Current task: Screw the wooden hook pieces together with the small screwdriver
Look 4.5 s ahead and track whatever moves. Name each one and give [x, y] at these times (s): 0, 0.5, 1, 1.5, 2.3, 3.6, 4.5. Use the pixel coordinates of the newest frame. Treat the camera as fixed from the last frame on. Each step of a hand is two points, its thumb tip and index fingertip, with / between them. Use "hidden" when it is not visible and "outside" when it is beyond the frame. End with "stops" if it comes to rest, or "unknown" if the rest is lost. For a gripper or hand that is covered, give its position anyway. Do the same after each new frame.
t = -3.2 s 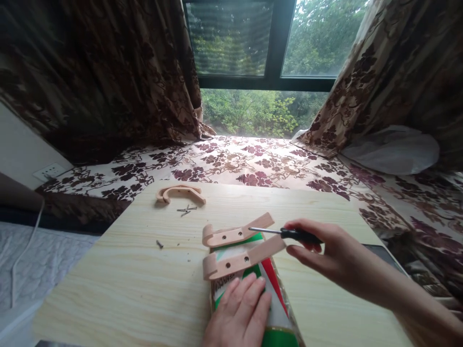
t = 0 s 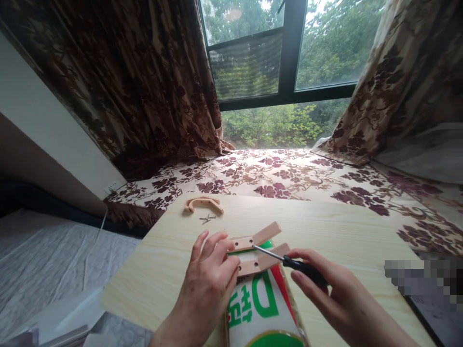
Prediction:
small black-handled screwdriver: [293, 264] [277, 265] [261, 262] [253, 262] [240, 252] hidden [231, 249]
left hand: [236, 260]/[242, 270] [239, 261]/[244, 271] [237, 261]/[244, 270] [238, 261]/[245, 270] [238, 261]/[244, 270] [239, 261]/[247, 265] [241, 261]/[253, 259]
right hand: [294, 274]/[282, 264] [281, 273]/[270, 270] [267, 269]/[256, 270] [261, 265]/[260, 273] [247, 250]/[248, 253] [237, 252]/[239, 253] [233, 253]/[237, 253]

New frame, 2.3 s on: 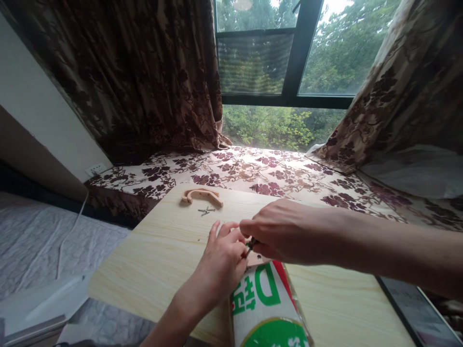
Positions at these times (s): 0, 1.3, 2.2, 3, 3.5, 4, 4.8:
small black-handled screwdriver: [252, 243] hidden [243, 239] [245, 249] [239, 246] hidden hidden
small metal screw: hidden hidden hidden [242, 258] [236, 247] hidden hidden
wooden hook: [254, 258] [252, 259] [251, 260] [245, 260] [238, 263] [231, 262] [233, 259]
left hand: [242, 252]/[248, 261] [243, 252]/[251, 257] [245, 252]/[256, 251] [231, 262]/[239, 239] [235, 272]/[229, 249] [240, 257]/[233, 250] [239, 258]/[236, 264]
right hand: [259, 241]/[259, 244] [250, 242]/[250, 243] [246, 243]/[248, 243] [253, 242]/[255, 250] [259, 252]/[258, 259] [247, 251]/[249, 260] [247, 240]/[244, 249]

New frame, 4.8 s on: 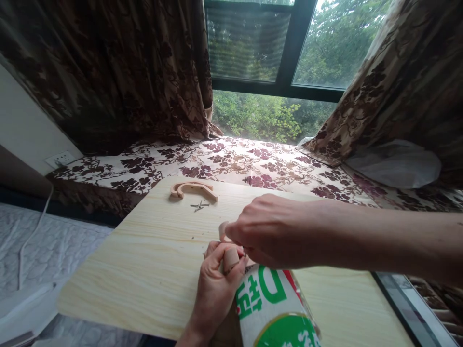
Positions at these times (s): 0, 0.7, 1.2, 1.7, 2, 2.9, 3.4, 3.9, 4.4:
small black-handled screwdriver: hidden hidden hidden hidden [250, 241] [254, 248] [254, 247] [254, 237] [253, 227]
wooden hook: [234, 258] [247, 258] [249, 258] [249, 258] [250, 258] [252, 259] [253, 258] [254, 257] [257, 257]
left hand: [241, 257]/[238, 265] [245, 255]/[238, 261] [244, 255]/[241, 259] [243, 255]/[240, 261] [243, 255]/[239, 253] [241, 255]/[241, 262] [245, 253]/[244, 263] [243, 253]/[244, 265] [243, 258]/[246, 266]

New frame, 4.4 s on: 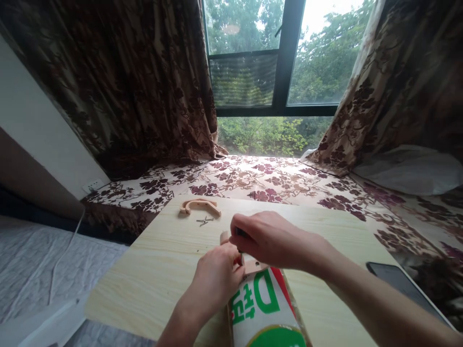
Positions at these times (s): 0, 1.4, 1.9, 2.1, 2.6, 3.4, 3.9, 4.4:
small black-handled screwdriver: [241, 234] [260, 217] [256, 220] [259, 214] [262, 212] stops
wooden hook: [252, 265] [263, 248] [258, 249] [261, 241] stops
left hand: [239, 266]/[242, 273] [255, 245]/[259, 244] [252, 254]/[256, 242] [257, 244]/[261, 234] [256, 238]/[256, 237] [259, 237]/[258, 238] [258, 236]/[258, 238] [255, 237]/[255, 240]
right hand: [237, 237]/[242, 241] [259, 222]/[254, 220] [257, 224]/[250, 221] [258, 218]/[251, 213] [261, 216]/[257, 213] [254, 213]/[253, 209] [255, 214]/[253, 208] [258, 215]/[255, 211]

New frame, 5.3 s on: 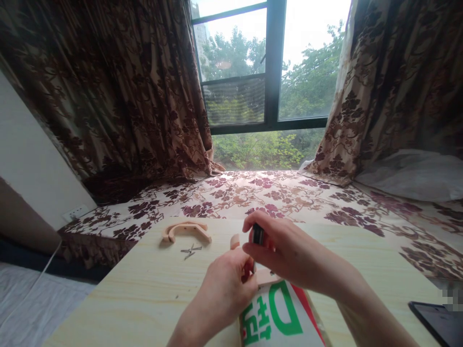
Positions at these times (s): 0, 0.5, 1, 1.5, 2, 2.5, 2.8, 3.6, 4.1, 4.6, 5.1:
small black-handled screwdriver: [258, 238] [260, 240] [257, 241] [259, 239] [259, 238] [255, 239] [255, 236] [246, 236] [249, 236] [253, 239] [252, 239]
left hand: [253, 272]/[253, 279] [253, 273]/[253, 278] [254, 273]/[254, 280] [254, 272]/[255, 279] [254, 273]/[255, 279] [259, 278]/[259, 263] [264, 277]/[261, 255] [261, 273]/[254, 272] [259, 274]/[255, 265] [249, 297]/[251, 268] [256, 282]/[252, 255]
right hand: [252, 247]/[248, 240] [257, 248]/[253, 246] [255, 250]/[255, 249] [254, 247]/[261, 248] [256, 245]/[259, 244] [253, 248]/[258, 247] [254, 246]/[259, 245] [241, 240]/[230, 226] [247, 242]/[235, 227] [257, 245]/[240, 233] [255, 248]/[238, 236]

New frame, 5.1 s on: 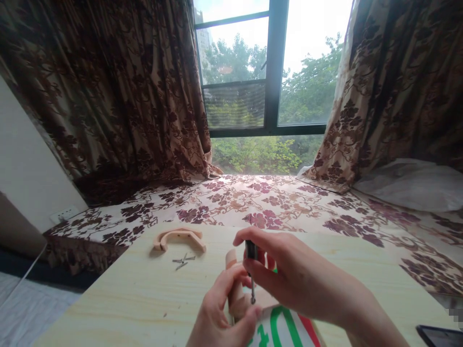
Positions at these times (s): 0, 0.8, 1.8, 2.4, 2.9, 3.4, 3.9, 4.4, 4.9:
left hand: [254, 303]/[250, 271] [255, 298]/[250, 292] stops
right hand: [254, 266]/[235, 251] [246, 259]/[230, 243] [243, 257]/[229, 241] [243, 260]/[230, 238] [243, 259]/[229, 241] [242, 259]/[229, 240] [243, 258]/[230, 235] stops

